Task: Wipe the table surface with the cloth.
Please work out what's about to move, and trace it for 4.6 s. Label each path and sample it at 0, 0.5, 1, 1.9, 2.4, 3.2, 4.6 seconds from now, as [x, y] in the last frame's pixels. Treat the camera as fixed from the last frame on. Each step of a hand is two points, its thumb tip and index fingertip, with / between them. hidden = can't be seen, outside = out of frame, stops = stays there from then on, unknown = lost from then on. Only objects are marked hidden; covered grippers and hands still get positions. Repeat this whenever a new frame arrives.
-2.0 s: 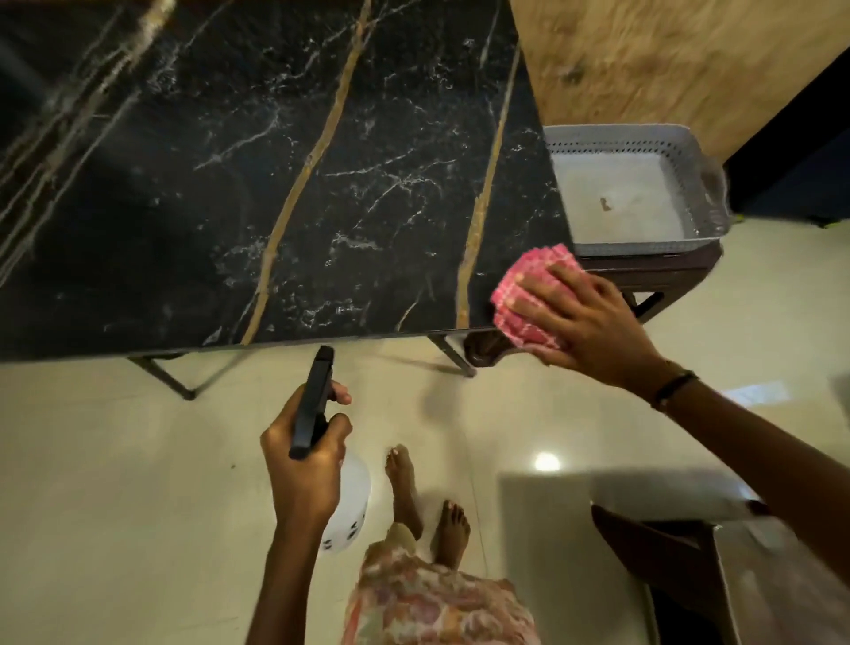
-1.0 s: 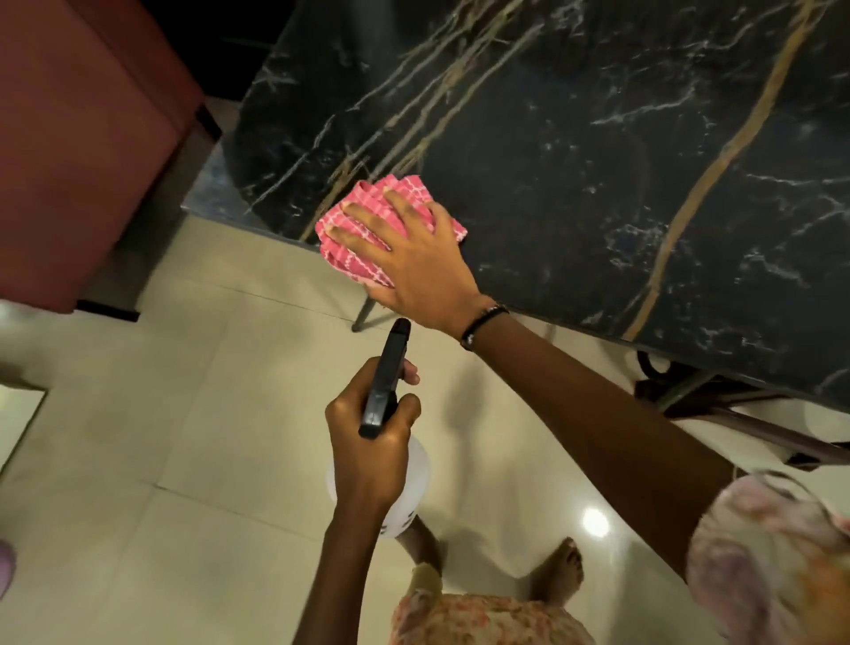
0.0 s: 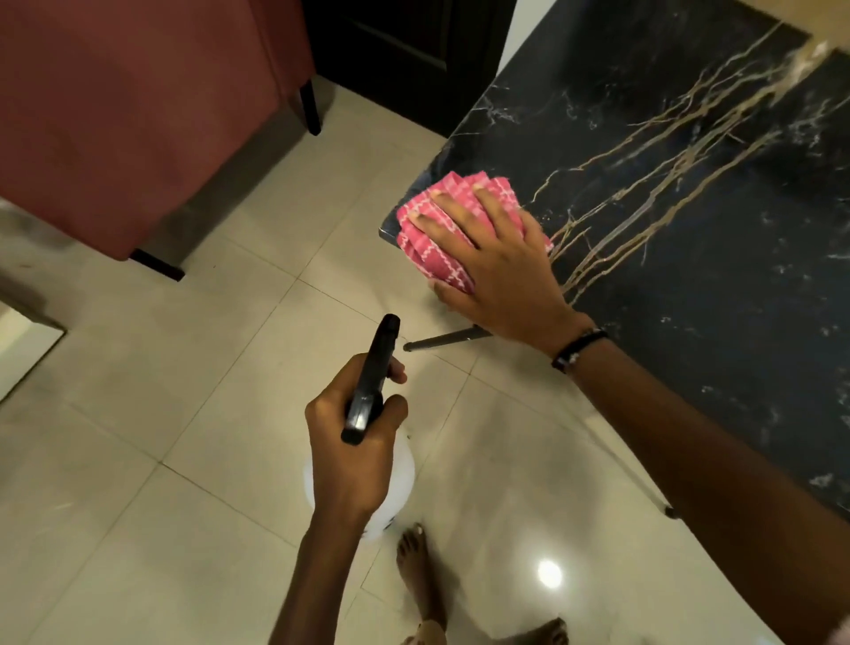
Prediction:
pink checked cloth: [458, 229] [455, 225] [479, 229] [447, 157] [539, 31] outside outside
white spray bottle with black trigger: [363, 452] [361, 433] [360, 360] [347, 162] [396, 55] outside outside
left hand: [398, 406]/[409, 375] [397, 388]/[408, 358] [395, 308]/[403, 272] [378, 127]/[385, 103] [441, 29]/[453, 6] outside outside
right hand: [430, 275]/[431, 216] [424, 270]/[423, 218] [443, 270]/[448, 228] [424, 199]/[417, 163] [512, 55]/[517, 39] outside [844, 67]/outside

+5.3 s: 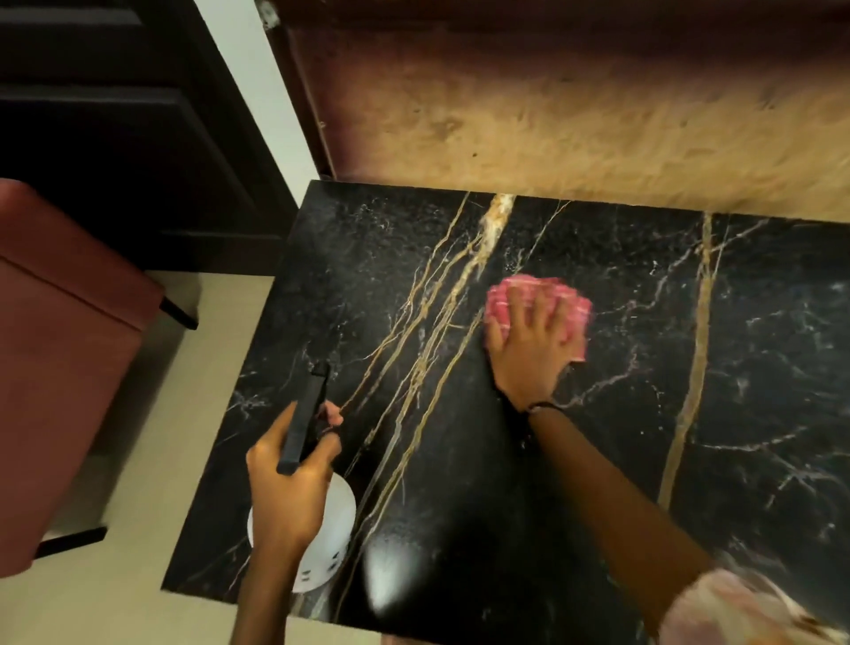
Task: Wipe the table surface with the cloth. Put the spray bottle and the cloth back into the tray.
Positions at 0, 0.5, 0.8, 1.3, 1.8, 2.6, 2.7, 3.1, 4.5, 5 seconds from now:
pink checked cloth: [537, 314] [376, 438] [576, 448] [287, 534] [545, 480] [408, 504] [406, 504] [395, 513] stops
white spray bottle with black trigger: [303, 503] [222, 548] [201, 566] [127, 618] [246, 542] [286, 526] [287, 524] [292, 497] outside outside
left hand: [338, 433]/[344, 414] [246, 484]/[253, 461] [228, 500]/[234, 476] [172, 542]/[173, 523] [283, 475]/[282, 458] [295, 549]/[266, 484] [287, 551]/[266, 499] [306, 526]/[277, 473] outside outside
right hand: [489, 320]/[516, 292] [343, 487]/[341, 438] [518, 456]/[554, 425] [232, 620]/[238, 555] [482, 491]/[524, 448] [351, 558]/[382, 486] [347, 560]/[380, 485] [348, 567]/[396, 477] outside outside

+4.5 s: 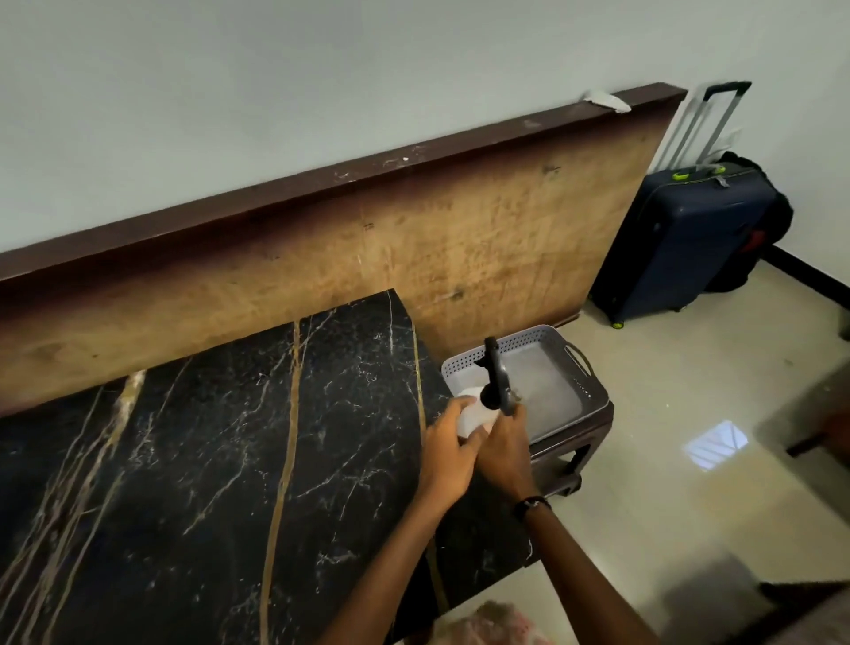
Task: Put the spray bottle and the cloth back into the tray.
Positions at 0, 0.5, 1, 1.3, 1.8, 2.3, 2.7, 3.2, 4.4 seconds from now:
pink checked cloth: outside outside outside outside outside outside outside [281, 516] [544, 398]
white spray bottle with black trigger: [481, 406] [496, 392] [487, 399] stops
left hand: [486, 424]/[479, 398] [513, 401]/[495, 390] [497, 397]/[476, 389] [465, 400]/[453, 391] [141, 630]/[138, 615] outside outside [263, 506]/[253, 493] [534, 397]/[517, 393]
right hand: [461, 424]/[481, 399] [483, 420]/[501, 389] [474, 417]/[496, 396] [518, 399]/[534, 383] [205, 571]/[197, 553] outside outside [274, 513]/[279, 493] [547, 392]/[549, 384]

